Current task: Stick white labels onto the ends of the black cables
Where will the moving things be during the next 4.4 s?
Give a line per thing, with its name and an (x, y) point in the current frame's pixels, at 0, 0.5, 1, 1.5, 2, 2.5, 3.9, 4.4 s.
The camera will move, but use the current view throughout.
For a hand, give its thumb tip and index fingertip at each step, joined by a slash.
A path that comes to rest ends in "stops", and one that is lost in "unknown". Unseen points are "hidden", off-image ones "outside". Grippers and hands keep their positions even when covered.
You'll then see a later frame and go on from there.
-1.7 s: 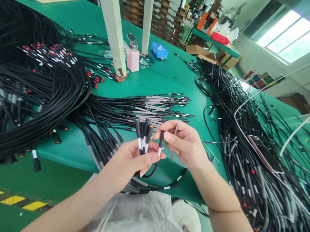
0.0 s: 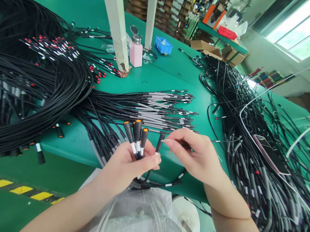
bunch of black cables with orange-tipped connectors: (139, 142) (139, 143) (138, 144) (140, 142) (136, 141) (136, 142) (138, 141) (145, 144)
small metal craft knife: (174, 142) (176, 144) (175, 148) (174, 134) (168, 136) (169, 141) (175, 133) (172, 133)
left hand: (162, 157)/(154, 159) (162, 157)/(154, 160) (162, 155)/(154, 159) (162, 155)/(156, 163) (160, 151)/(152, 161) (160, 151)/(153, 162) (157, 143)/(156, 154) (163, 154)/(158, 153)
right hand: (166, 141)/(166, 145) (164, 146)/(168, 152) (160, 149)/(168, 155) (165, 136)/(165, 136) (169, 137)/(171, 138) (163, 143)/(168, 144) (167, 134)/(163, 131) (161, 135)/(162, 135)

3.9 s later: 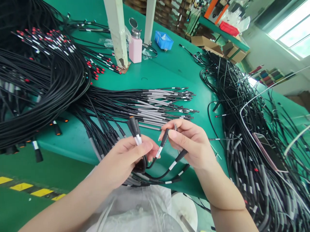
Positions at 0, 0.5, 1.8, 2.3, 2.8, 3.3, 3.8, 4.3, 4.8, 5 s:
bunch of black cables with orange-tipped connectors: (139, 139) (145, 142) (144, 142) (146, 141) (142, 141) (145, 142) (148, 146) (144, 146) (146, 144) (146, 144)
small metal craft knife: (176, 131) (173, 131) (171, 132) (174, 150) (167, 144) (168, 136) (170, 134) (173, 136) (176, 135) (176, 135)
left hand: (158, 141)/(156, 152) (163, 152)/(159, 151) (160, 149)/(156, 161) (160, 150)/(156, 159) (157, 149)/(151, 153) (158, 148)/(159, 155) (164, 162)/(156, 158) (159, 156)/(149, 156) (156, 145)/(157, 162) (159, 146)/(158, 164)
right hand: (169, 132)/(164, 129) (161, 133)/(163, 133) (163, 132)/(161, 133) (162, 130)/(161, 137) (160, 145)/(159, 147) (169, 137)/(167, 142) (160, 139)/(163, 135) (163, 133)/(165, 130) (164, 135)/(170, 130) (165, 135)/(171, 132)

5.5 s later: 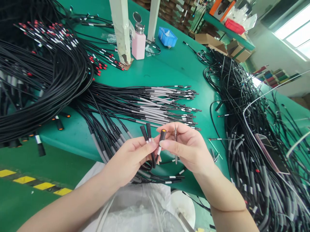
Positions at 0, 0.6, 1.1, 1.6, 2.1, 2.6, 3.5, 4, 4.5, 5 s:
bunch of black cables with orange-tipped connectors: (150, 139) (140, 140) (143, 146) (145, 147) (145, 148) (149, 154) (152, 154) (151, 154) (153, 156) (153, 153)
small metal craft knife: (176, 139) (178, 141) (181, 146) (180, 145) (181, 146) (173, 139) (172, 145) (172, 150) (172, 144) (171, 139)
left hand: (165, 141)/(158, 152) (154, 144)/(155, 145) (156, 152)/(149, 155) (157, 154)/(153, 156) (156, 154)/(155, 163) (161, 164)/(151, 170) (166, 167)/(152, 173) (163, 164)/(153, 172) (167, 169)/(155, 167) (164, 162)/(157, 162)
right hand: (160, 144)/(161, 133) (163, 145)/(166, 131) (166, 162)/(167, 139) (164, 156)/(165, 138) (166, 161)/(167, 144) (176, 140)/(163, 135) (168, 147)/(169, 148) (163, 152)/(166, 152) (161, 151)/(166, 144) (172, 138)/(159, 137)

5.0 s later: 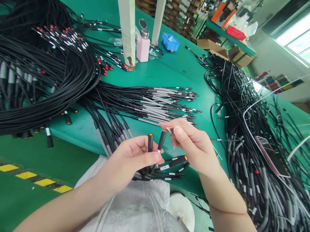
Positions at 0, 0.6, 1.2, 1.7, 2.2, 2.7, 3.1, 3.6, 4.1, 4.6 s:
bunch of black cables with orange-tipped connectors: (155, 144) (149, 143) (150, 141) (152, 142) (150, 143) (150, 144) (154, 145) (157, 147) (157, 151) (157, 150)
small metal craft knife: (171, 132) (165, 147) (171, 127) (170, 126) (176, 135) (177, 136) (169, 129) (168, 140) (176, 145) (172, 143)
left hand: (164, 153)/(158, 153) (161, 150)/(156, 150) (162, 147)/(156, 157) (164, 146)/(159, 149) (162, 149)/(156, 149) (161, 154)/(162, 150) (163, 157)/(161, 160) (161, 153)/(162, 168) (159, 155)/(155, 175) (158, 154)/(157, 169)
right hand: (172, 130)/(160, 129) (161, 147)/(164, 150) (169, 131)/(169, 123) (173, 126)/(164, 125) (171, 136)/(171, 138) (178, 134)/(178, 138) (168, 130)/(168, 131) (166, 143)/(157, 137) (163, 147)/(157, 145) (162, 148)/(158, 142)

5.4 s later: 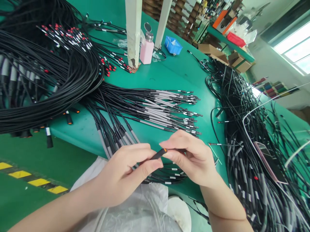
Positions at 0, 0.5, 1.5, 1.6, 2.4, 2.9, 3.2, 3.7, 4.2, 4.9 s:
bunch of black cables with orange-tipped connectors: (159, 154) (160, 157) (160, 157) (159, 157) (150, 142) (157, 153) (157, 154) (159, 156) stops
small metal craft knife: (178, 151) (182, 156) (182, 157) (182, 158) (168, 130) (170, 146) (175, 150) (179, 152) (178, 152) (177, 154)
left hand: (160, 158)/(160, 173) (162, 161)/(158, 182) (160, 160)/(156, 184) (160, 158)/(154, 184) (154, 145)/(159, 156) (160, 162)/(150, 173) (159, 159)/(155, 174) (160, 158)/(154, 181) (159, 159)/(155, 178) (158, 161)/(155, 177)
right hand: (166, 154)/(159, 149) (167, 156)/(159, 152) (165, 160)/(159, 156) (167, 160)/(161, 158) (170, 137)/(163, 121) (164, 153)/(158, 145) (162, 156)/(158, 150) (164, 158)/(158, 153) (163, 160)/(160, 153) (163, 160)/(158, 155)

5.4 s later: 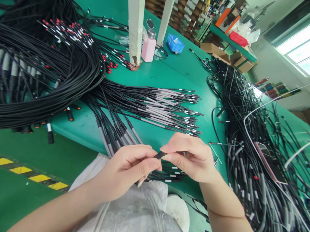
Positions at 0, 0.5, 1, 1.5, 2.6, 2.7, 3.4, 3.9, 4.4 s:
small metal craft knife: (179, 153) (178, 153) (178, 154) (177, 153) (169, 152) (169, 151) (176, 148) (178, 151) (177, 145)
left hand: (160, 158)/(156, 176) (159, 158)/(156, 176) (159, 156)/(156, 178) (159, 157)/(156, 179) (159, 153)/(157, 179) (158, 151)/(156, 176) (158, 150)/(154, 176) (158, 150)/(148, 177) (160, 151)/(158, 173)
right hand: (165, 157)/(161, 154) (166, 158)/(161, 153) (165, 159)/(161, 154) (165, 159)/(161, 154) (166, 160)/(164, 159) (168, 159)/(167, 155) (163, 155)/(161, 150) (164, 156)/(161, 155) (165, 153)/(166, 144)

